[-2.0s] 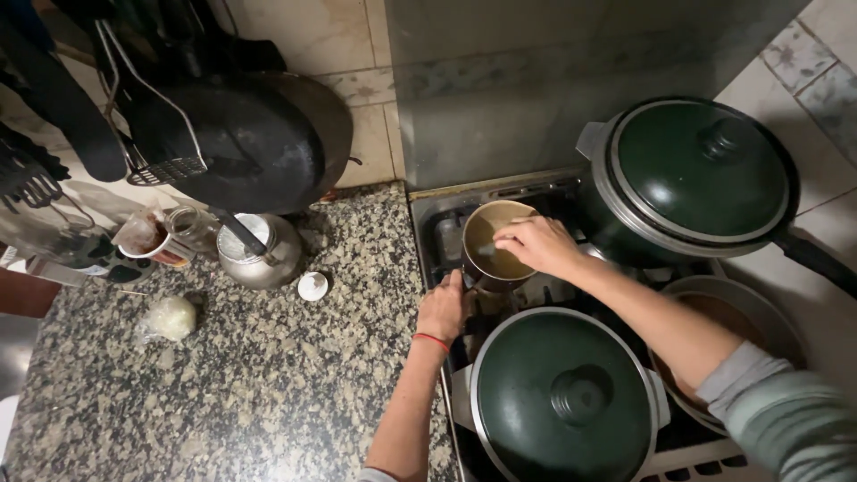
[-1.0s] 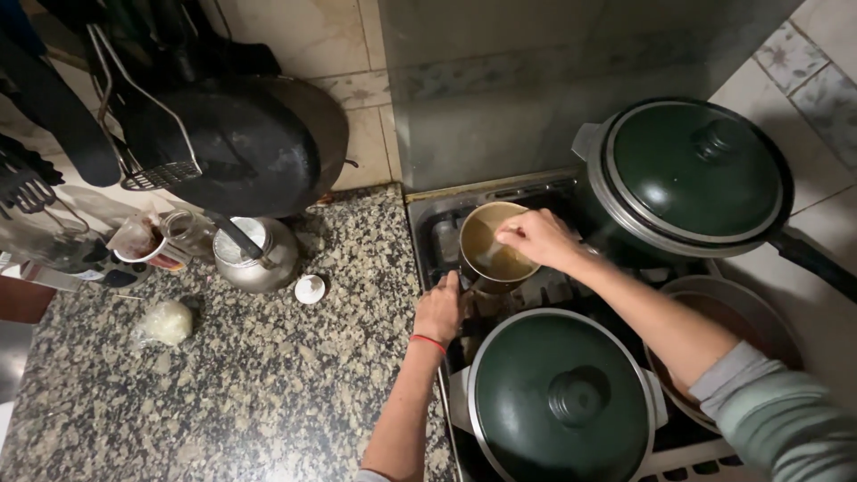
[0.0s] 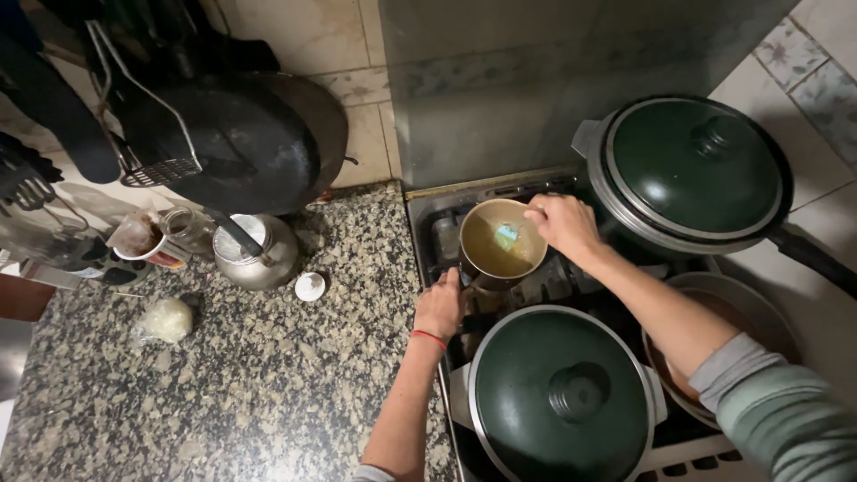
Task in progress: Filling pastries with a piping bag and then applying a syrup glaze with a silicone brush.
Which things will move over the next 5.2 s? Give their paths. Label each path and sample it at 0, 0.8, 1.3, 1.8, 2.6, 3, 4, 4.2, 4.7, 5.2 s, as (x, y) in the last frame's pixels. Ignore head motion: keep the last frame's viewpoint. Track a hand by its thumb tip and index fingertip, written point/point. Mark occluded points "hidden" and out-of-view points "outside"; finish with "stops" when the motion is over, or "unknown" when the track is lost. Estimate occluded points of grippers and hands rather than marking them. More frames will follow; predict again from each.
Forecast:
blue silicone brush with clear handle: (514, 228) (518, 236) (503, 226) (514, 232) (522, 233) (534, 222) (548, 219) (551, 218) (536, 228) (534, 225)
left hand: (470, 290)/(452, 278) (472, 290)/(453, 280) (473, 293)/(455, 275) (471, 292)/(453, 281) (470, 287)/(451, 261) (538, 286)/(518, 225) (538, 263)/(494, 218) (519, 234)/(490, 215) (502, 230)/(494, 213) (517, 256)/(506, 226)
right hand: (529, 213)/(528, 210) (532, 209)/(540, 209) (509, 216)/(513, 209) (518, 217)/(530, 220) (540, 203)/(544, 215) (562, 184)/(563, 207) (595, 180)/(589, 200) (598, 183)/(595, 203) (556, 204)/(566, 212) (550, 200)/(564, 206)

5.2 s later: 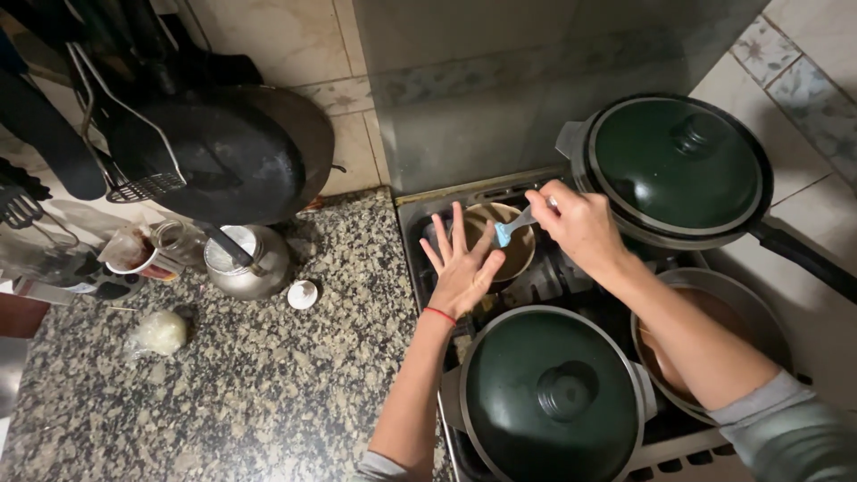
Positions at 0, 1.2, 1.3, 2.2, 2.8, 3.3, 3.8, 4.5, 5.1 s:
blue silicone brush with clear handle: (517, 224) (499, 250) (495, 252) (490, 253) (495, 241) (499, 250) (502, 255) (494, 242) (496, 232)
left hand: (503, 255)/(492, 225) (461, 295)/(430, 254) (462, 294)/(433, 260) (457, 280)/(439, 268) (394, 335)/(559, 339) (495, 476)/(694, 395) outside/(709, 445) (463, 299)/(443, 277) (462, 294)/(442, 283)
right hand: (531, 198)/(545, 204) (502, 233)/(510, 229) (498, 239)/(503, 233) (499, 238)/(499, 236) (502, 241)/(499, 236) (507, 246)/(505, 241) (503, 249)/(506, 247) (505, 244)/(506, 240) (506, 234)/(508, 231)

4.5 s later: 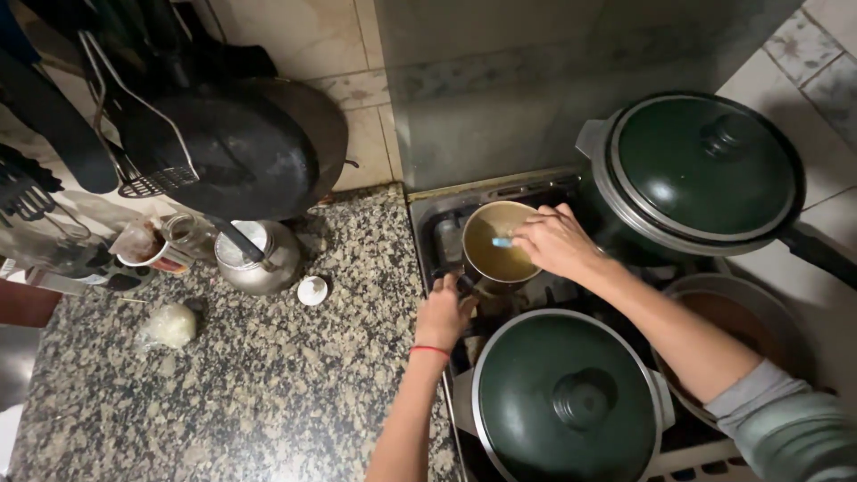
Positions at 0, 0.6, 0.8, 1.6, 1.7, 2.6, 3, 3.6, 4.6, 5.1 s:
blue silicone brush with clear handle: (508, 242) (510, 233) (510, 261) (511, 262) (491, 258) (507, 243) (504, 236) (490, 235) (491, 247) (511, 262)

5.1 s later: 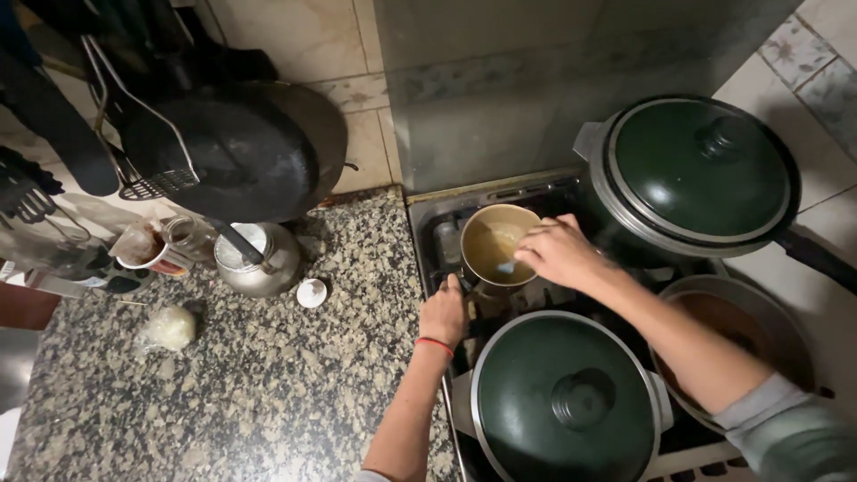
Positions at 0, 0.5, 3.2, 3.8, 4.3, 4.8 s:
small saucepan with black handle: (502, 249) (502, 249) outside outside (333, 473) outside
blue silicone brush with clear handle: (510, 264) (512, 270) outside outside outside outside
left hand: (462, 296)/(452, 284) (459, 314)/(453, 283) outside outside outside outside
right hand: (522, 254)/(525, 253) (527, 305)/(525, 269) unknown

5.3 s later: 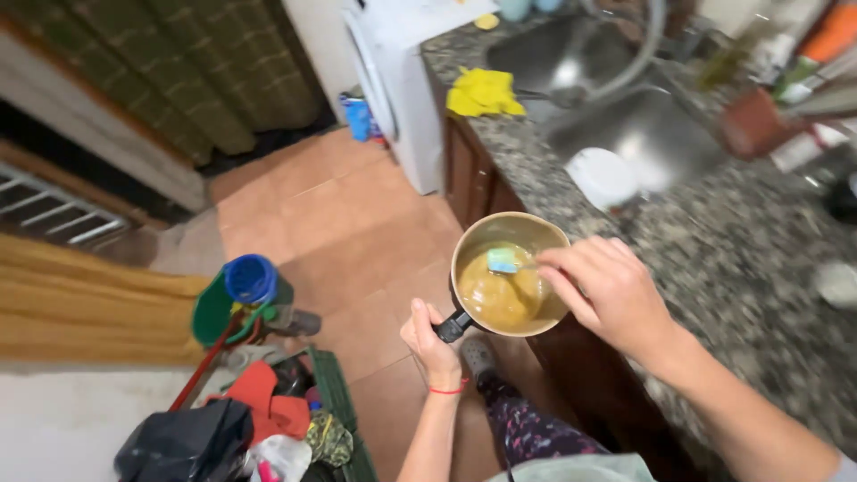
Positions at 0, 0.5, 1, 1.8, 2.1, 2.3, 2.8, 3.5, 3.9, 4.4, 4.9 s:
small saucepan with black handle: (510, 276) (324, 158) (133, 87) outside outside outside outside outside outside outside outside
blue silicone brush with clear handle: (520, 264) (317, 110) (127, 52) outside outside outside outside outside outside outside outside
left hand: (413, 301)/(435, 330) (239, 209)/(273, 228) (55, 142)/(101, 157) outside outside outside outside outside outside outside outside
right hand: (545, 276)/(549, 262) (332, 83)/(329, 71) (130, 32)/(130, 25) outside outside outside outside outside outside outside outside

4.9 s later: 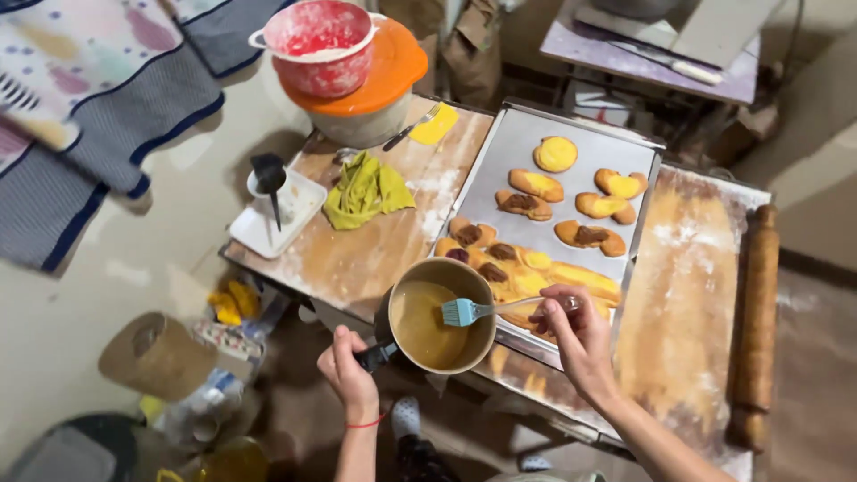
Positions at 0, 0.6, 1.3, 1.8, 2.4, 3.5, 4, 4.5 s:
small saucepan with black handle: (439, 316) (389, 259) (379, 246) (380, 246) (391, 246) (402, 248) (398, 239) (398, 238)
blue silicone brush with clear handle: (498, 308) (481, 273) (477, 278) (485, 290) (504, 274) (506, 295) (487, 287) (468, 289)
left hand: (338, 330)/(359, 355) (307, 237)/(314, 265) (295, 222)/(301, 249) (295, 224)/(303, 249) (311, 222)/(320, 249) (327, 226)/(335, 252) (319, 219)/(326, 243) (316, 218)/(323, 244)
right hand: (548, 306)/(545, 294) (545, 287)/(543, 282) (510, 286)/(515, 283) (520, 297)/(527, 295) (543, 283)/(546, 279) (563, 308)/(561, 305) (529, 297)/(531, 294) (495, 298)/(499, 290)

